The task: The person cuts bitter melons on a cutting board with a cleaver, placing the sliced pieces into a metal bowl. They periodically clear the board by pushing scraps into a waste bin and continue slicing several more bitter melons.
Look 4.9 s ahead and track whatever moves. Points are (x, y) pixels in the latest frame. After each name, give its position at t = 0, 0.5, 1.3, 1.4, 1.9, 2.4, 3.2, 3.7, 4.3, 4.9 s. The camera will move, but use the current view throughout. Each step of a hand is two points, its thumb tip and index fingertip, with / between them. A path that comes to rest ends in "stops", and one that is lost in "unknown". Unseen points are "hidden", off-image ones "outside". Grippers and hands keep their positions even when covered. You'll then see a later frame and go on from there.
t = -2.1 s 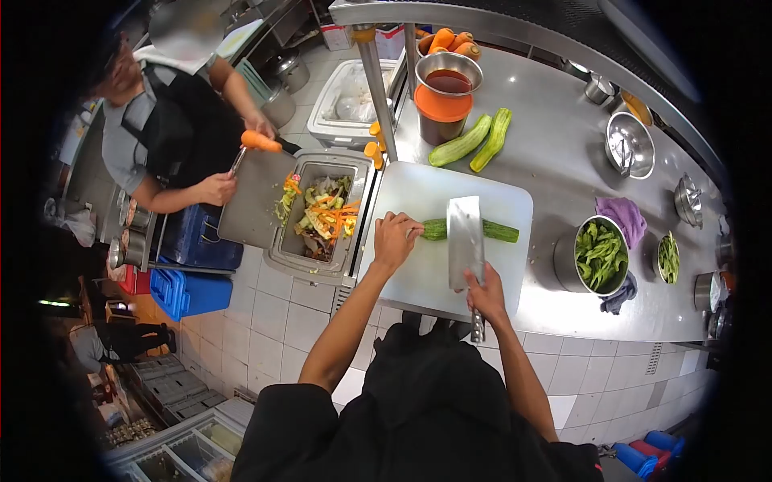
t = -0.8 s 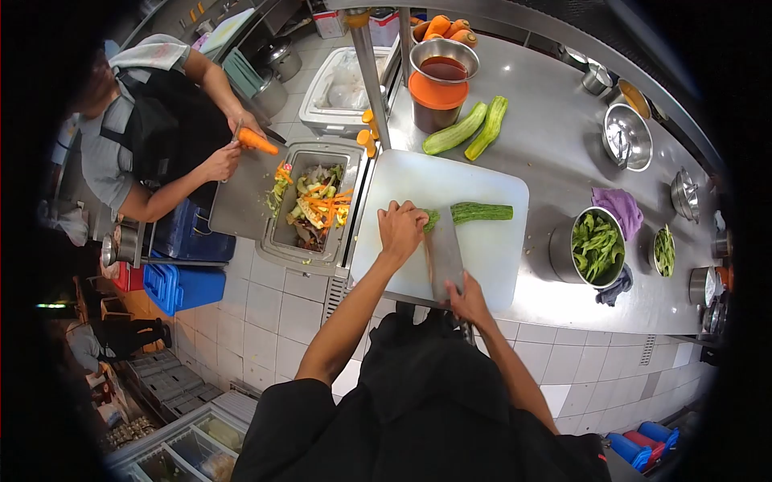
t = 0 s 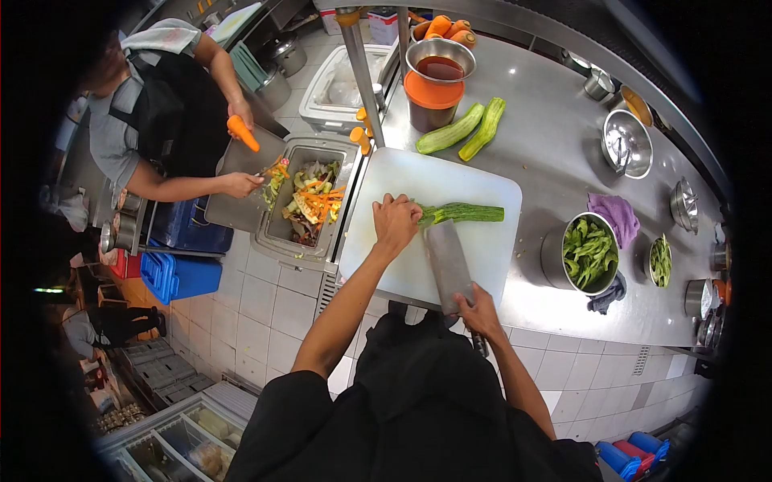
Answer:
steel cleaver: (450, 270) (455, 247) (463, 267) (482, 247) (461, 267) (481, 233) (477, 267) (499, 241) (518, 231) (502, 265)
left hand: (417, 217)/(419, 216) (433, 215)/(435, 216) (438, 207)/(440, 209) (441, 207)/(442, 209) (448, 206)/(449, 208) (462, 212)/(463, 211) (465, 210)/(466, 211) (478, 213)/(479, 216) (488, 214)/(488, 216) (486, 213)/(488, 214)
right hand: (458, 288)/(463, 283) (458, 268)/(462, 264) (467, 284)/(472, 278) (479, 271)/(482, 267) (465, 287)/(469, 282) (476, 253)/(480, 253) (480, 287)/(484, 280) (494, 260)/(498, 259) (515, 252)/(516, 249) (502, 286)/(505, 282)

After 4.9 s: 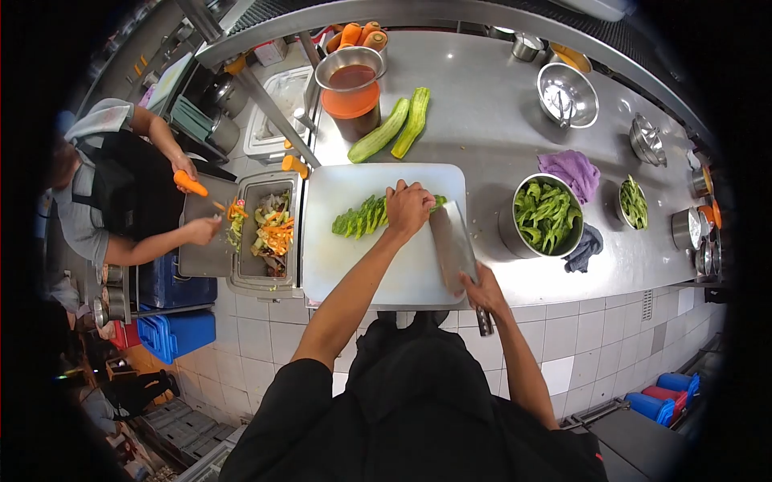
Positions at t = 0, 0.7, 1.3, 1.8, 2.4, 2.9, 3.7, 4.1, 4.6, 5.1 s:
steel cleaver: (455, 251) (440, 241) (515, 259) (560, 328) (533, 266) (441, 249) (375, 245) (387, 219) (394, 263) (391, 250)
bitter melon half: (386, 213) (430, 194) (548, 203) hidden hidden hidden hidden hidden hidden hidden
bitter melon half: (414, 123) (414, 123) (414, 123) (414, 123) (415, 121) (394, 204) (387, 206) (392, 207) stops
left hand: (427, 203)/(429, 204) (440, 214)/(425, 180) (542, 219)/(544, 187) (561, 256)/(564, 229) (396, 148)/(397, 138) (351, 212)/(350, 205) (342, 230)/(342, 230) (347, 226)/(348, 225) (347, 224)/(348, 223) (358, 219)/(360, 219)
right hand: (460, 272)/(464, 266) (438, 247)/(444, 244) (506, 274)/(507, 272) (548, 346)/(545, 347) (526, 295)/(526, 294) (442, 275)/(444, 272) (380, 262)/(386, 256) (390, 239)/(394, 236) (403, 279)/(406, 274) (398, 267)/(400, 257)

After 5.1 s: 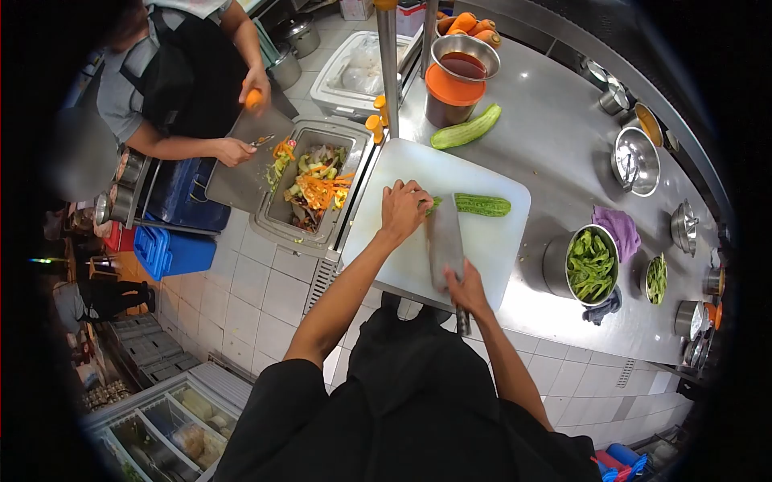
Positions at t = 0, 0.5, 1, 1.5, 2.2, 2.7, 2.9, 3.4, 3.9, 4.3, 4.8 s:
steel cleaver: (448, 247) (464, 214) (483, 211) (482, 244) (496, 235) (467, 256) (503, 237) (473, 251) (508, 220) (507, 254) (487, 251)
left hand: (426, 206)/(428, 206) (438, 207)/(439, 205) (443, 204)/(445, 202) (446, 202)/(448, 203) (458, 201)/(459, 201) (462, 200)/(463, 200) (469, 200)/(470, 200) (471, 198)/(472, 198) (483, 203)/(484, 204) (480, 199)/(482, 201) (492, 206)/(493, 206)
right hand: (450, 265)/(453, 256) (458, 236)/(462, 233) (478, 234)/(480, 234) (479, 266)/(482, 261) (489, 257)/(492, 253) (468, 274)/(474, 267) (493, 258)/(496, 257) (476, 267)/(481, 261) (501, 239)/(503, 241) (502, 272)/(504, 269) (489, 268)/(493, 262)

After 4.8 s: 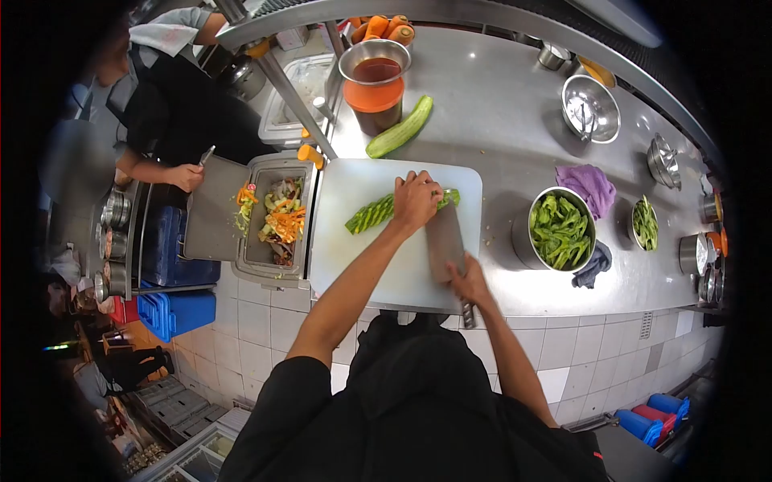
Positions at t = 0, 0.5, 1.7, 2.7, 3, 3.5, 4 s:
steel cleaver: (445, 245) (478, 208) (481, 252) (560, 298) (577, 346) (587, 308) (561, 302)
bitter melon half: (402, 206) (402, 204) (414, 204) (568, 229) hidden hidden hidden
left hand: (437, 199)/(438, 198) (444, 197)/(446, 197) (398, 219)/(394, 194) (576, 207)/(575, 188) (473, 209)/(474, 189) (567, 208)/(559, 194) (404, 144)/(405, 137)
right hand: (450, 261)/(454, 254) (477, 226)/(479, 226) (473, 269)/(477, 269) (548, 314)/(546, 314) (565, 357)/(562, 358) (575, 330)/(571, 332) (551, 323)/(549, 324)

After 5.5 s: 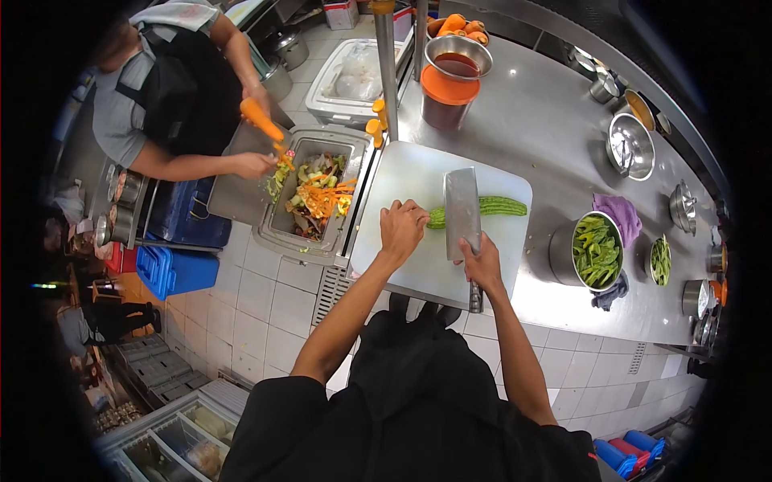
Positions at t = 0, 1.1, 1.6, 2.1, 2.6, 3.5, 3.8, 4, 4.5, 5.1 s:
steel cleaver: (463, 219) (453, 254) (478, 216) (486, 256) (470, 254) (493, 255) (501, 213) (486, 249) (504, 221) (519, 216)
left hand: (427, 219)/(425, 220) (435, 216)/(436, 217) (449, 214)/(449, 216) (447, 209)/(448, 210) (451, 213)/(451, 214) (457, 209)/(457, 210) (469, 209)/(469, 211) (466, 207)/(466, 208) (477, 208)/(479, 210) (487, 206)/(488, 207)
right hand: (460, 240)/(464, 239) (456, 272)/(460, 266) (477, 239)/(479, 235) (487, 276)/(490, 268) (474, 272)/(479, 265) (495, 274)/(497, 266) (497, 236)/(499, 232) (488, 268)/(490, 260) (500, 240)/(505, 239) (513, 235)/(516, 237)

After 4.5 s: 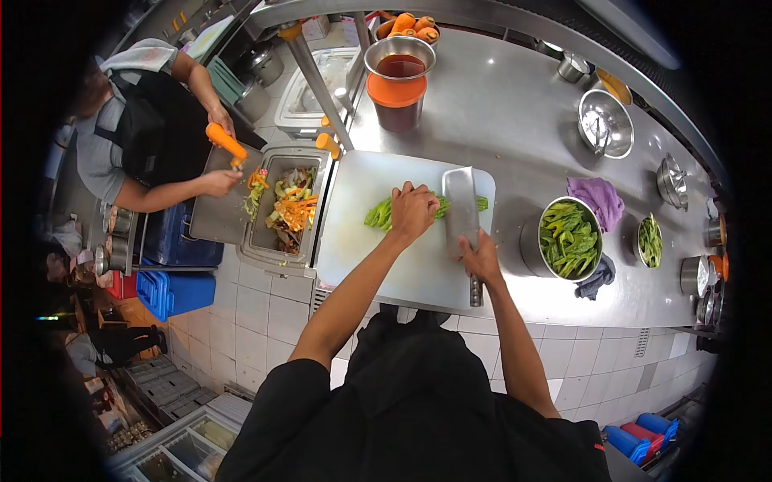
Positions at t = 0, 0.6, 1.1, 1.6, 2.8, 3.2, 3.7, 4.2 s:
steel cleaver: (462, 218) (477, 211) (486, 234) (465, 260) (498, 222) (487, 273) (494, 248) (467, 253)
bitter melon half: (428, 207) (430, 207) (428, 206) (427, 205) (427, 204) (432, 201) (453, 202) (478, 224)
left hand: (432, 208)/(434, 209) (443, 204)/(443, 206) (442, 200)/(442, 200) (445, 198)/(446, 200) (471, 203)/(471, 205) (439, 190)/(438, 187) (449, 225)/(454, 188) (491, 241)/(490, 211)
right hand: (459, 238)/(465, 236) (472, 231)/(477, 233) (481, 254)/(484, 251) (468, 276)/(472, 271) (493, 242)/(496, 239) (481, 292)/(485, 292) (480, 263)/(484, 264) (455, 255)/(462, 253)

